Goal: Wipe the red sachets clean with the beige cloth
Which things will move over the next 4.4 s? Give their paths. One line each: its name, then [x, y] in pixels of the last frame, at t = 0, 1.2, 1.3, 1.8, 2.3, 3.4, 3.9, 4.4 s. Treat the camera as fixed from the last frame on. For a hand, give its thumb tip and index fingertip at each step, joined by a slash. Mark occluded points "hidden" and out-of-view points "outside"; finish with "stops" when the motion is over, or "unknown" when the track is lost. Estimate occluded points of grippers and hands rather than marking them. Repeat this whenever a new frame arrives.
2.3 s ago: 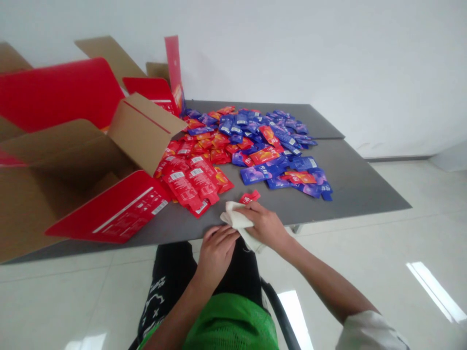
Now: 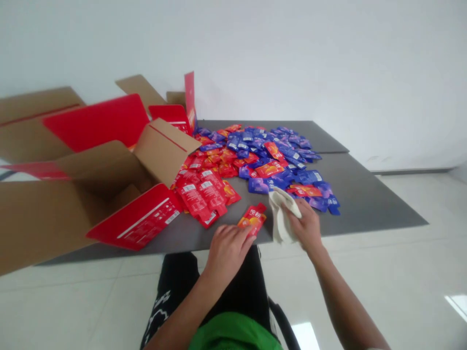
beige cloth: [282, 214] [295, 220] [295, 220] [295, 221] [294, 221] [295, 227] stops
red sachet with orange print: [252, 220] [206, 184] [208, 185] [211, 185] hidden hidden hidden hidden
left hand: [253, 237]/[253, 230] [212, 198]/[228, 186] [208, 200]/[223, 188] [196, 217]/[216, 198] [207, 218]/[218, 203] [239, 169]/[228, 168] [234, 172]/[228, 167] [227, 165]/[226, 169]
right hand: [285, 207]/[281, 203] [296, 211]/[296, 207] [296, 211]/[296, 207] [296, 211]/[295, 207] [296, 212]/[292, 208] [295, 216]/[289, 214] stops

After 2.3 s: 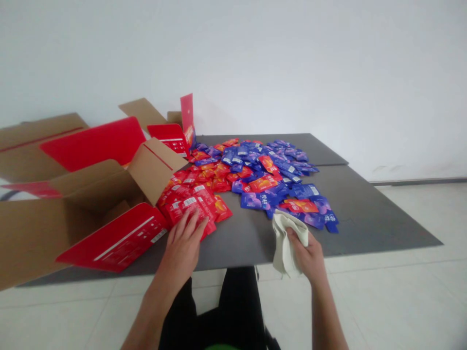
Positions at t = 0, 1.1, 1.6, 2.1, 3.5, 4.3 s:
beige cloth: [287, 241] [288, 247] [288, 249] [289, 249] [289, 247] [248, 232]
red sachet with white print: hidden hidden hidden [222, 185] [242, 239] [238, 245]
left hand: [194, 237]/[208, 220] [233, 184]/[222, 182] [228, 186]/[222, 182] [218, 180]/[218, 184] [244, 272]/[250, 261] [237, 273]/[247, 265]
right hand: [288, 231]/[286, 226] [287, 235]/[282, 233] [287, 236]/[281, 231] [288, 235]/[282, 231] [287, 237]/[284, 238] [253, 232]/[243, 219]

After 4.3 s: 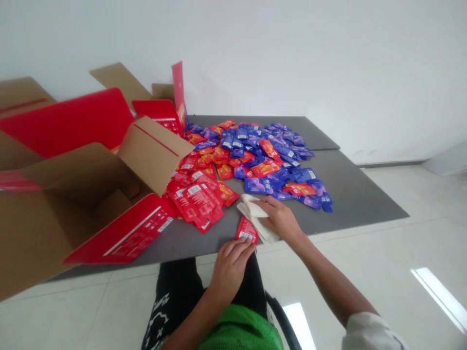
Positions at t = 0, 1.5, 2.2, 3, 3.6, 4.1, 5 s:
beige cloth: [256, 216] [245, 230] [253, 219] [245, 239] [254, 218] [251, 219] [246, 241]
red sachet with white print: [247, 227] [251, 211] [247, 230] [251, 217] [248, 229] [247, 230] [251, 218]
left hand: [248, 253]/[257, 245] [249, 260]/[255, 251] [248, 261]/[257, 245] [248, 261]/[253, 253] [249, 260]/[257, 245] [249, 260]/[257, 245] [248, 260]/[252, 257]
right hand: [261, 215]/[251, 203] [253, 230]/[242, 220] [256, 218]/[246, 209] [248, 237]/[239, 226] [255, 215]/[247, 206] [254, 217]/[245, 208] [252, 239]/[241, 228]

